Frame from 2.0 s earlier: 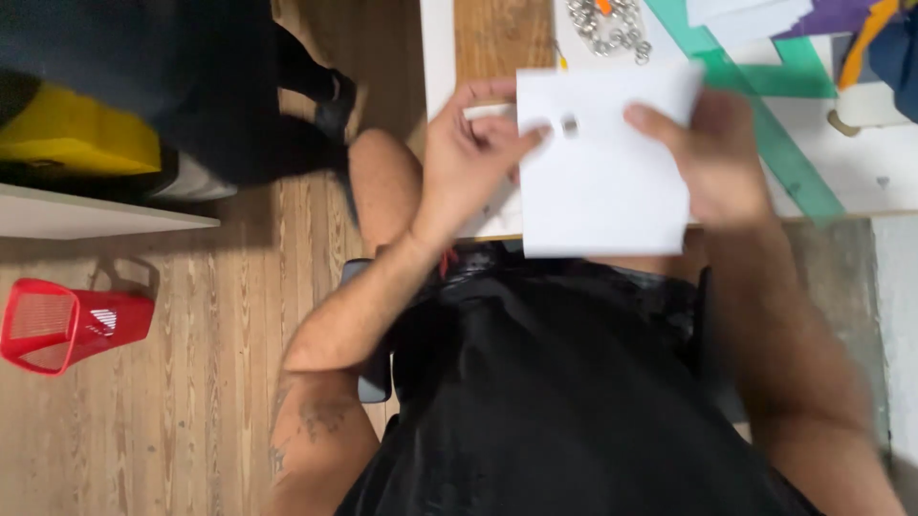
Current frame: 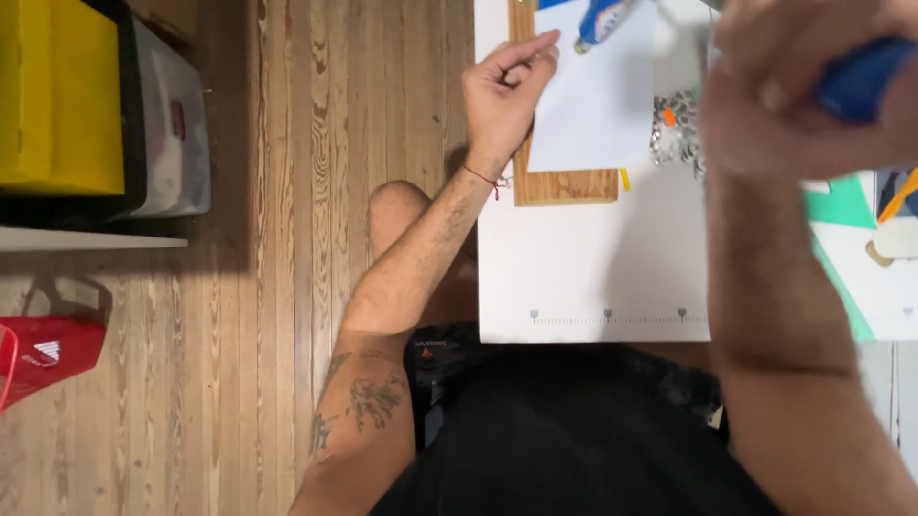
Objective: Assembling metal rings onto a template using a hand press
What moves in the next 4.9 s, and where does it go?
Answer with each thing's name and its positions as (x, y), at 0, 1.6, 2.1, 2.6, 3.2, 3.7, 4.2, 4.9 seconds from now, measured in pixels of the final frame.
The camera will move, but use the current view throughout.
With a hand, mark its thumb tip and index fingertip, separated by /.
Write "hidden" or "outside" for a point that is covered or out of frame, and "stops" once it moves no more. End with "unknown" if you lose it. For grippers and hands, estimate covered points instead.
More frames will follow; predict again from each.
white fabric square: (591, 93) (551, 159) (609, 262) (607, 283) (615, 278) (613, 282) stops
left hand: (551, 54)/(551, 32) (499, 146)/(513, 128) (578, 250)/(545, 190) (578, 252)/(564, 215) (580, 248)/(569, 221) (578, 252)/(564, 224) stops

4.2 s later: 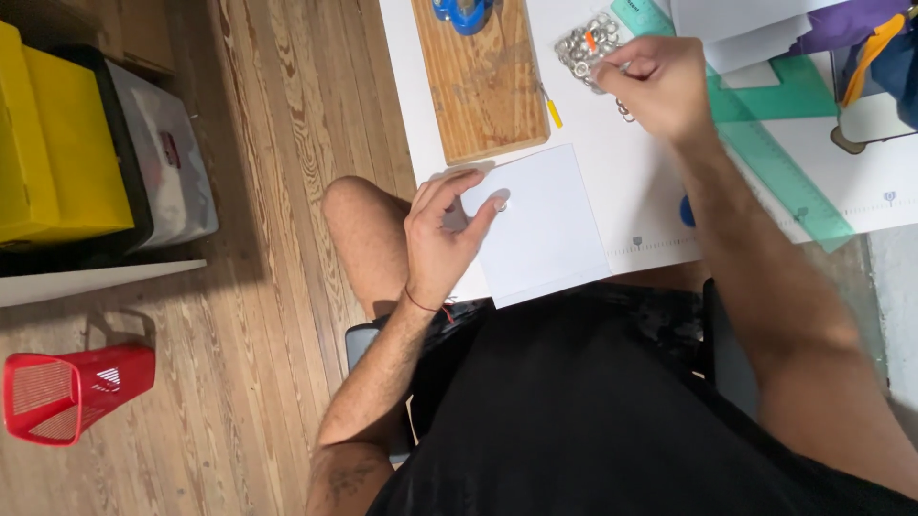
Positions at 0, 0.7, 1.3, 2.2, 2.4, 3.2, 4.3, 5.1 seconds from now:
white fabric square: (539, 225) (541, 227) (542, 227) (548, 238) (549, 245) (572, 249) (557, 299) (543, 303)
clear bag of metal eyelets: (588, 50) (582, 58) (592, 59) (587, 73) stops
metal eyelet: hidden hidden hidden (655, 142) (641, 181) hidden (564, 260) (562, 266)
left hand: (502, 199)/(483, 177) (501, 199)/(483, 178) (501, 199)/(484, 178) (551, 222)/(521, 157) (545, 226)/(524, 184) (562, 256)/(551, 269) (558, 275)/(551, 271) (548, 298)/(528, 300)
right hand: (592, 63)/(595, 68) (585, 80)/(605, 64) (619, 65)/(620, 63) (661, 142)/(661, 143) (645, 181)/(644, 181) (614, 172)/(610, 162) (575, 269)/(557, 246) (571, 271)/(551, 251)

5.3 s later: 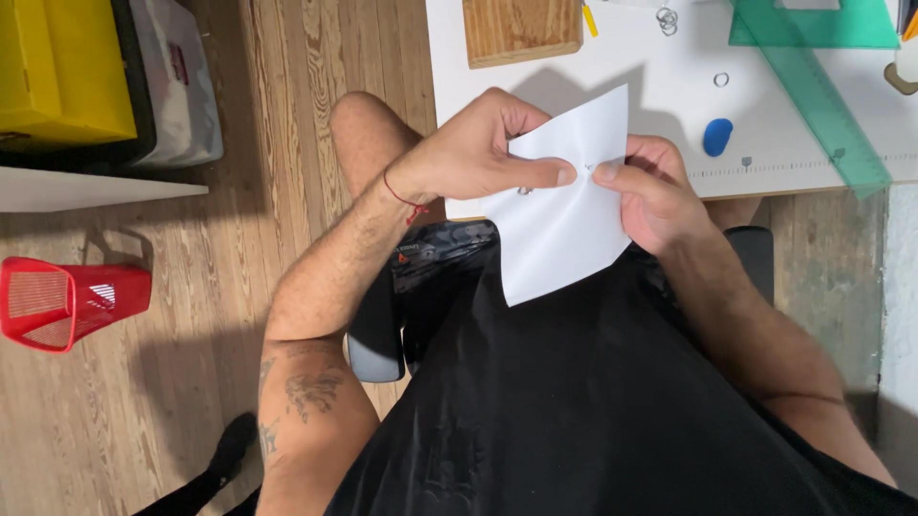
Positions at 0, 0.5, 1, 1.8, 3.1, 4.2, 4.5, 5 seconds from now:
white fabric square: (562, 196) (567, 204) (571, 178) (525, 201) (718, 193) (796, 221) (750, 188) (615, 148)
metal eyelet: (588, 168) (584, 181) (569, 180) (540, 176) (755, 168) (844, 189) (799, 141) (645, 89)
left hand: (575, 172)/(551, 180) (567, 182)/(538, 181) (580, 165)/(552, 161) (541, 195)/(526, 194) (762, 165)/(735, 164) outside/(851, 190) (846, 123)/(816, 107) (646, 102)/(667, 68)
right hand: (598, 170)/(577, 152) (590, 182)/(572, 167) (574, 156)/(578, 160) (535, 187)/(534, 166) (737, 169)/(746, 169) (810, 192)/(812, 187) (775, 143)/(772, 140) (633, 97)/(638, 93)

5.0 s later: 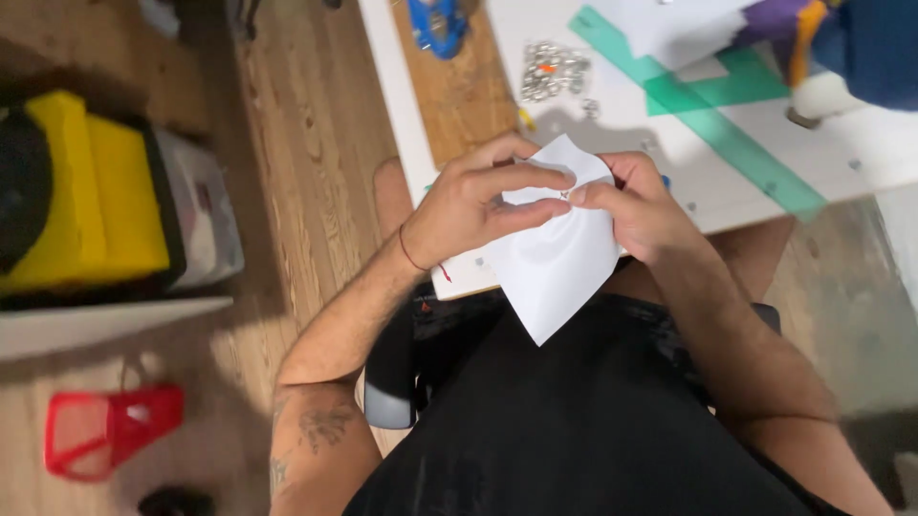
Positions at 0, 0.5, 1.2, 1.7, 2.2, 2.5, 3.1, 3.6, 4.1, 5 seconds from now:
white fabric square: (554, 241) (466, 108) (462, 71) (464, 65) (470, 65) (473, 66) (477, 59) (475, 61) stops
metal eyelet: (565, 193) (444, 67) (440, 37) (437, 18) (442, 20) (439, 19) (437, 20) stops
thin metal ring: hidden hidden hidden hidden hidden hidden (594, 107) (601, 99) (592, 82) (581, 83)
left hand: (561, 209)/(569, 184) (442, 85)/(427, 51) (436, 25)/(425, 3) (435, 35)/(423, 9) (435, 33)/(430, 6) (435, 33)/(431, 11) (440, 29)/(434, 16) (437, 31)/(434, 17) (439, 36)/(434, 21) (435, 38)/(432, 24)
right hand: (563, 197)/(568, 191) (452, 71)/(455, 71) (439, 16)/(448, 14) (445, 17)/(448, 17) (452, 16)/(456, 21) (448, 15)/(463, 9) (610, 103)/(608, 93) (601, 101)/(600, 101) (597, 87)/(595, 91) (584, 82)/(579, 79)

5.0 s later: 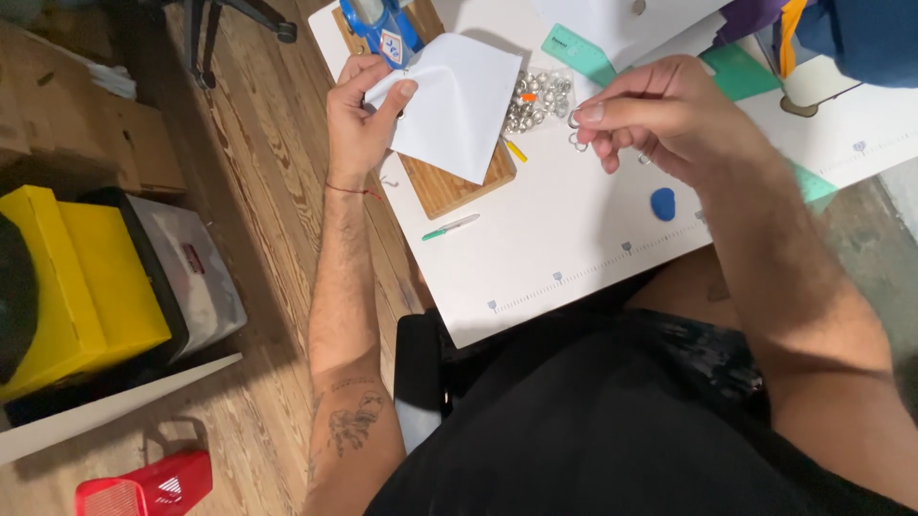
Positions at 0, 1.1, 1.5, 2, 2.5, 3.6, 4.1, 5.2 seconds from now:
white fabric square: (453, 105) (458, 103) (459, 104) (457, 103) (453, 104) (451, 98) (448, 98) (422, 129)
thin metal ring: (577, 119) (539, 296) (515, 273) (493, 222) hidden (628, 183) hidden (405, 70)
left hand: (409, 84)/(402, 69) (412, 83)/(404, 62) (412, 84)/(403, 61) (409, 85)/(400, 60) (408, 81)/(401, 68) (407, 74)/(393, 91) (401, 75)/(393, 71) (401, 86)/(391, 59)
right hand: (580, 118)/(574, 114) (549, 280)/(555, 300) (512, 263)/(519, 271) (505, 226)/(506, 227) (590, 125)/(593, 141) (615, 219)/(628, 202) (625, 280)/(613, 266) (408, 66)/(415, 71)

